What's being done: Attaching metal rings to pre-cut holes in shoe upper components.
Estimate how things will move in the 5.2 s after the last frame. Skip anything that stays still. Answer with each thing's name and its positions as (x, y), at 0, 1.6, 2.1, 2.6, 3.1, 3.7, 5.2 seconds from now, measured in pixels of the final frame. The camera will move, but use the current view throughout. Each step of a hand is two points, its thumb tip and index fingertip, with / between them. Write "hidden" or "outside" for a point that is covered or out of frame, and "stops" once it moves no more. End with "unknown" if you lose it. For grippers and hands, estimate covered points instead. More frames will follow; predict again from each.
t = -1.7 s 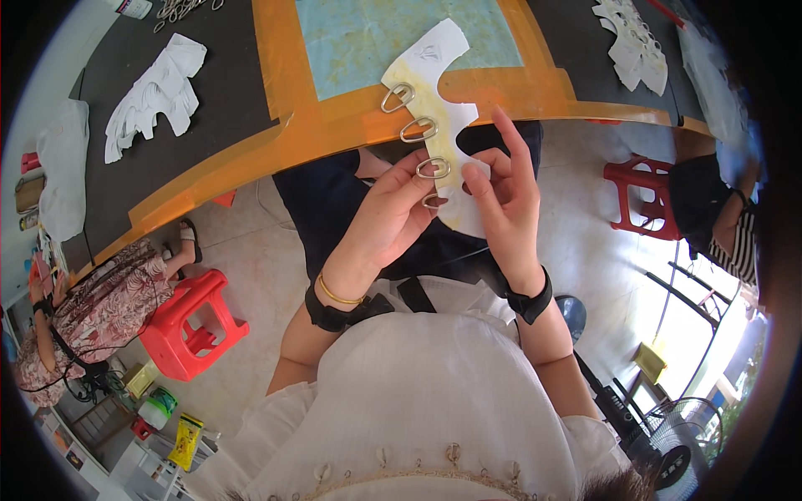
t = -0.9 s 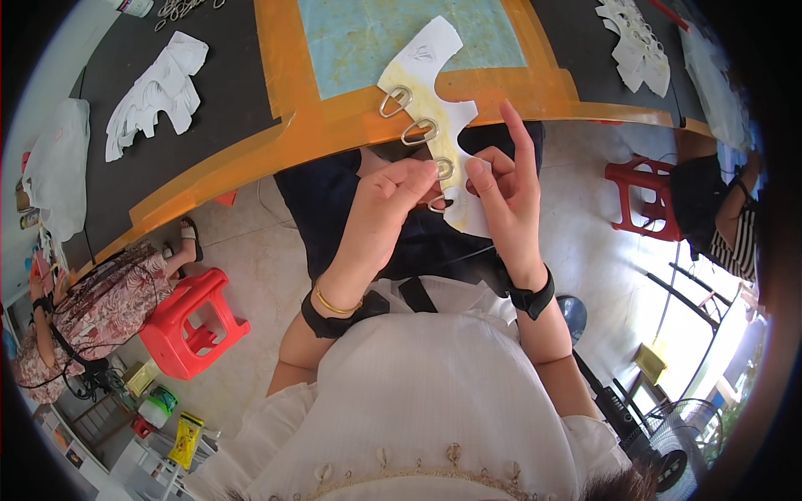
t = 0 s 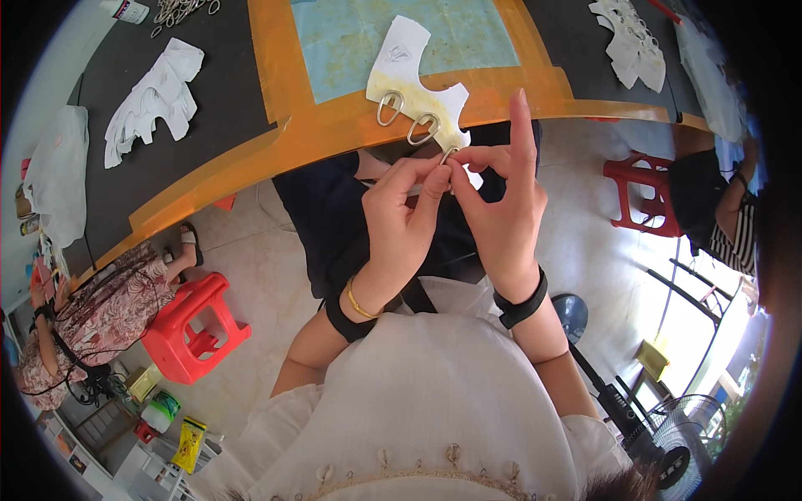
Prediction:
white shoe upper piece with metal rings: (436, 113) (432, 111) (428, 110) (432, 114) (436, 122) (433, 117) (440, 129)
left hand: (445, 170)/(444, 167) (425, 161)/(432, 152) (428, 162)/(428, 150) (430, 169)/(427, 154) (432, 170)/(431, 161) (431, 159)/(431, 154) (441, 170)/(440, 164)
right hand: (457, 168)/(510, 98) (451, 168)/(461, 159) (447, 168)/(454, 148) (450, 146)/(452, 139) (442, 160)/(449, 157) (446, 171)/(454, 159) (452, 170)/(473, 167)

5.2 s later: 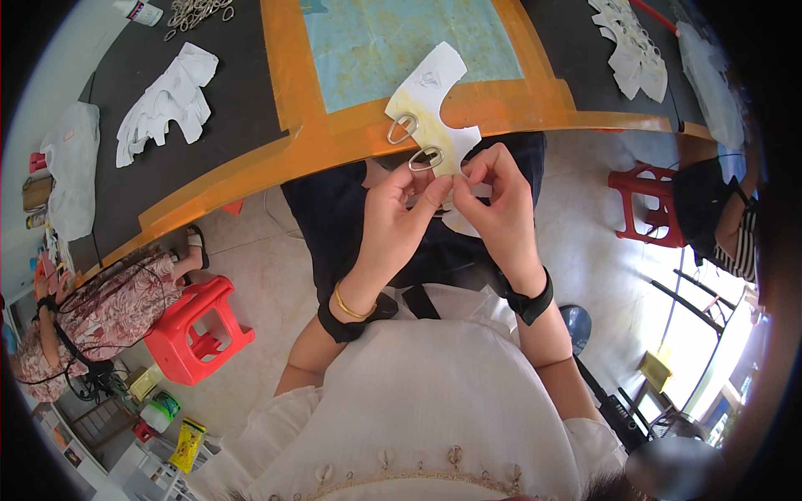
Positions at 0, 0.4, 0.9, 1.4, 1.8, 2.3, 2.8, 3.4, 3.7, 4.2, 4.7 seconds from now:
white shoe upper piece with metal rings: (445, 142) (440, 142) (435, 149) (435, 148) (432, 150) (443, 138) (448, 141) (441, 136) (464, 148) stops
left hand: (446, 182)/(444, 176) (441, 178)/(444, 171) (430, 168)/(439, 166) (425, 171)/(435, 167) (427, 176)/(435, 172) (441, 169)/(450, 170) (444, 168)/(452, 168) (440, 165)/(451, 166) (457, 178)/(465, 179) (464, 176)/(474, 182) (465, 176)/(476, 180)
right hand: (456, 182)/(477, 179) (454, 182)/(476, 122) (460, 188)/(492, 125) (451, 196)/(474, 140) (459, 191)/(477, 138) (502, 171)/(522, 132) (497, 189)/(514, 151) (489, 169)/(474, 161) (467, 186)/(458, 173) (462, 194)/(453, 177) (459, 194)/(452, 177)

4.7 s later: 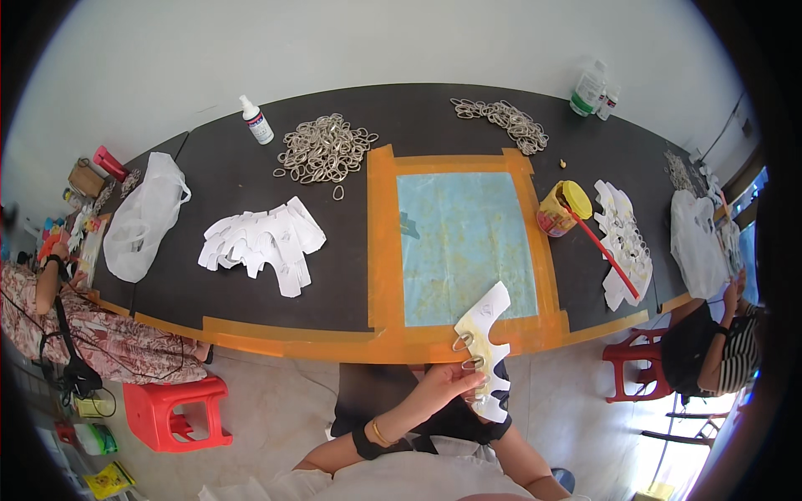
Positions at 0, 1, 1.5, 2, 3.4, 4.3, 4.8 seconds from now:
right hand: (470, 380)/(467, 365) (473, 381)/(473, 355) (481, 393)/(474, 362) (466, 385)/(472, 355) (523, 315)/(516, 309) stops

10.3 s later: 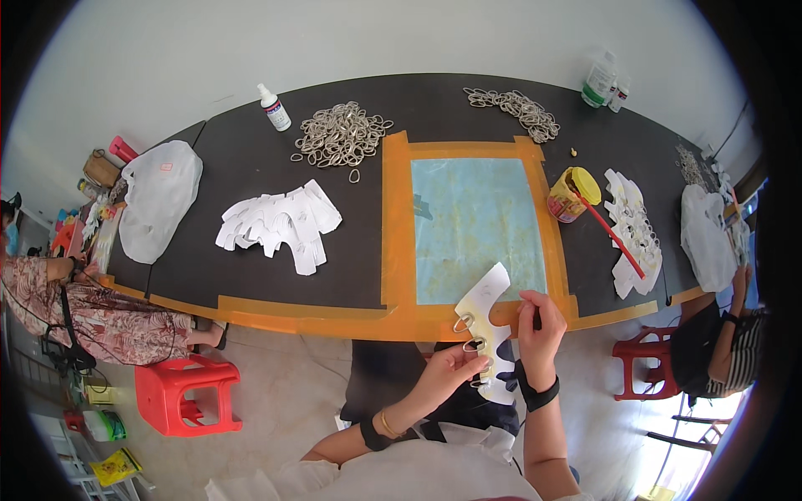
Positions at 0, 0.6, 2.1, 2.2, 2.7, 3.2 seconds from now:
right hand: (533, 302)/(526, 297) (544, 305)/(547, 292) (496, 361)/(521, 333) (496, 362)/(523, 333) (500, 363)/(521, 347) (496, 367)/(493, 367)

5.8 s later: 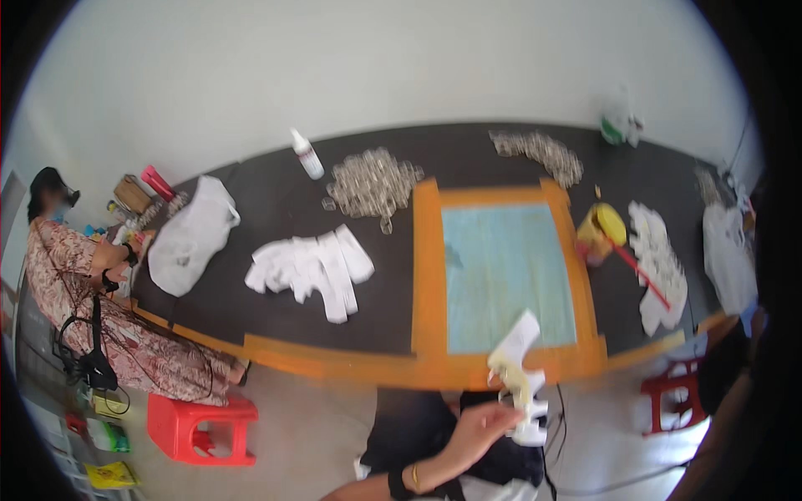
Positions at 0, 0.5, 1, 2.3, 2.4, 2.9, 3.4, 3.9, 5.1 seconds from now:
white shoe upper piece with metal rings: (520, 380) (518, 381) (513, 373) (514, 366) (516, 368) (520, 363) (517, 363) (520, 363) (522, 370)
left hand: (518, 415)/(521, 415) (513, 411)/(517, 414) (511, 406)/(516, 407) (506, 397)/(513, 396) (507, 397)/(514, 397) (511, 396)/(516, 396) (508, 396)/(514, 395) (510, 397)/(517, 394) (517, 401)/(520, 397)

